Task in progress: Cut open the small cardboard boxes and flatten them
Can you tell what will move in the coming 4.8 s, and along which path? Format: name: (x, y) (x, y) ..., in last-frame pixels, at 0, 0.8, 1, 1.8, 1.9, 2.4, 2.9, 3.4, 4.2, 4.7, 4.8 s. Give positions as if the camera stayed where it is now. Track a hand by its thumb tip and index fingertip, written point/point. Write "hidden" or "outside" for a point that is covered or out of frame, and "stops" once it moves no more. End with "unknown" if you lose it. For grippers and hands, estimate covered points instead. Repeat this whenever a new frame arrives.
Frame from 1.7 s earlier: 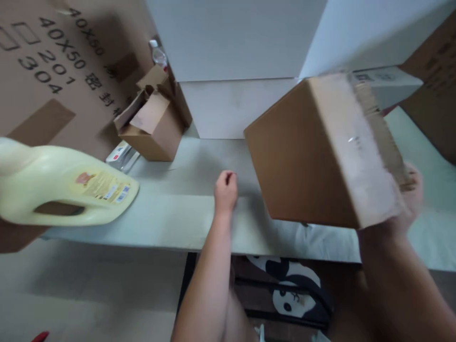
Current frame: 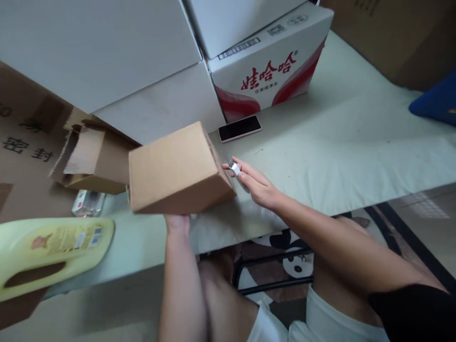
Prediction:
small brown cardboard box: (180, 171) (192, 164) (192, 165) (191, 166) (190, 167) (184, 167) (189, 167) stops
white utility knife: (239, 174) (269, 162) (267, 174) (258, 188) (257, 188) (260, 182) (256, 186) (257, 185) (261, 180) (264, 180) (264, 180)
left hand: (164, 192)/(175, 187) (184, 198)/(192, 170) unknown
right hand: (236, 173)/(230, 181) (264, 156)/(255, 164) (264, 172)/(252, 182) (259, 188)/(251, 195) (259, 187)/(251, 192) (260, 182)/(254, 189) (256, 186)/(251, 194) (257, 185)/(252, 195) (261, 182)/(256, 185) (259, 184)/(251, 175) (258, 186)/(250, 174)

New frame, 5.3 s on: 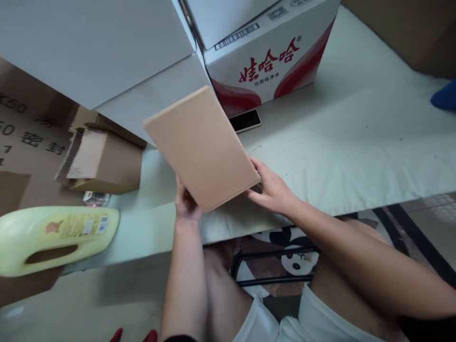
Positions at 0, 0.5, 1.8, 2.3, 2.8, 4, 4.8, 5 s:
small brown cardboard box: (202, 148) (212, 155) (204, 168) stops
white utility knife: (258, 186) (260, 174) (255, 179) (255, 176) (252, 180) (251, 186) stops
left hand: (181, 181)/(190, 171) (189, 174)/(193, 169) (162, 188)/(174, 169) (167, 184)/(176, 171) (167, 185)/(176, 171) (171, 184)/(179, 171) stops
right hand: (243, 190)/(242, 159) (246, 182)/(246, 161) (249, 183)/(246, 172) (256, 176)/(250, 181) (252, 181)/(242, 173) (249, 188)/(244, 181) stops

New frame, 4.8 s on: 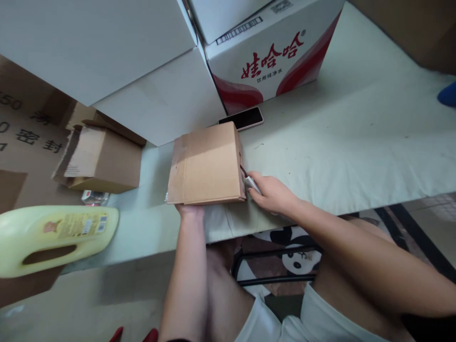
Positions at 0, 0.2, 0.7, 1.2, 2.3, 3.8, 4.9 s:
white utility knife: (254, 185) (253, 185) (254, 186) (253, 186) (253, 188) (265, 185) (252, 189)
left hand: (173, 183)/(181, 170) (173, 183)/(181, 170) (174, 183)/(181, 170) (173, 184)/(182, 172) (175, 186)/(185, 174) (177, 192)/(185, 185) (162, 187)/(175, 175)
right hand: (250, 189)/(247, 180) (250, 190)/(247, 181) (250, 191)/(247, 182) (249, 191)/(248, 185) (250, 191)/(249, 187) (245, 178)/(253, 162) (246, 189)/(248, 199)

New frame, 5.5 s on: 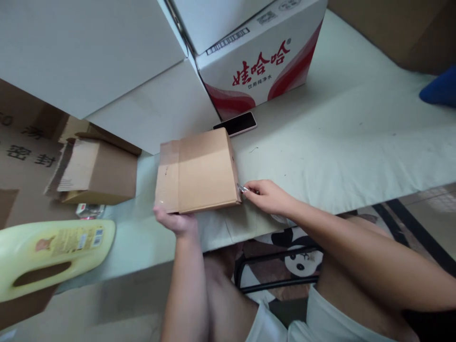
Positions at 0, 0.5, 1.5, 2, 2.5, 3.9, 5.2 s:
small brown cardboard box: (198, 173) (200, 169) (210, 174) (212, 174) (215, 177) (218, 177) (202, 168)
white utility knife: (249, 192) (250, 193) (266, 229) (278, 232) (282, 240) (270, 245) (255, 185)
left hand: (157, 206)/(169, 186) (185, 192)/(183, 187) (187, 193)/(186, 186) (188, 193)/(186, 183) (188, 193)/(187, 186) (191, 193)/(191, 186) (175, 195)/(181, 184)
right hand: (244, 192)/(249, 200) (245, 195)/(256, 203) (246, 217)/(258, 224) (256, 221)/(269, 229) (259, 229)/(273, 235) (256, 233)/(271, 237) (242, 192)/(245, 192)

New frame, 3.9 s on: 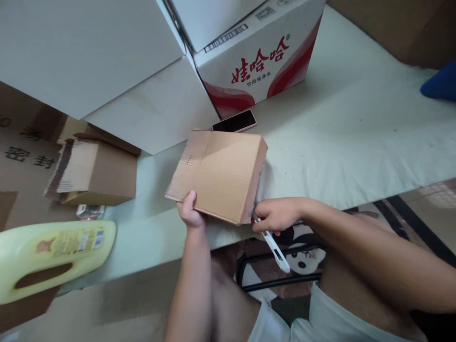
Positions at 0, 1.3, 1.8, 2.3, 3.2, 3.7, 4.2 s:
small brown cardboard box: (218, 176) (202, 167) (209, 159) (218, 164) (224, 159) (223, 184) (213, 182)
white utility knife: (271, 243) (255, 183) (268, 174) (263, 174) (279, 164) (288, 172) (281, 161)
left hand: (192, 192)/(191, 186) (176, 195)/(181, 183) (188, 199)/(183, 180) (197, 195)/(194, 181) (176, 195)/(186, 190) (178, 194)/(190, 196) (165, 191)/(182, 182)
right hand: (258, 232)/(273, 235) (242, 190)/(246, 191) (250, 184)/(245, 155) (250, 187)/(244, 167) (261, 164)/(270, 172) (270, 170)/(278, 179) (265, 162)/(266, 164)

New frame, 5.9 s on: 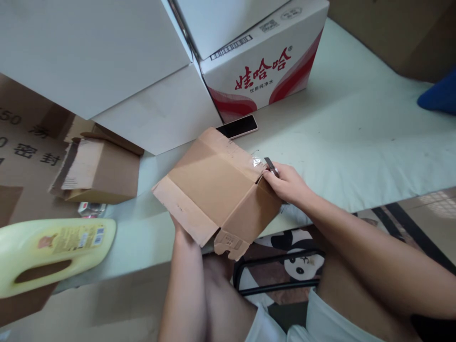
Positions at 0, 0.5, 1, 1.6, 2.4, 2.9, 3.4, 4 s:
small brown cardboard box: (217, 192) (217, 192) (217, 192) (226, 191) (216, 173) (294, 137) hidden hidden
white utility knife: (274, 170) (273, 170) (272, 170) (270, 169) (272, 197) (337, 217) (266, 181) (217, 156)
left hand: (177, 191)/(191, 187) (179, 194)/(192, 185) (170, 191)/(186, 183) (186, 186)/(188, 183) (176, 187)/(175, 184) (162, 192)/(172, 192) (168, 186)/(177, 189) (147, 199)/(154, 202)
right hand: (263, 171)/(271, 179) (263, 171)/(269, 179) (259, 173)/(265, 178) (262, 172)/(265, 166) (253, 180)/(263, 183) (328, 174)/(352, 170) unknown

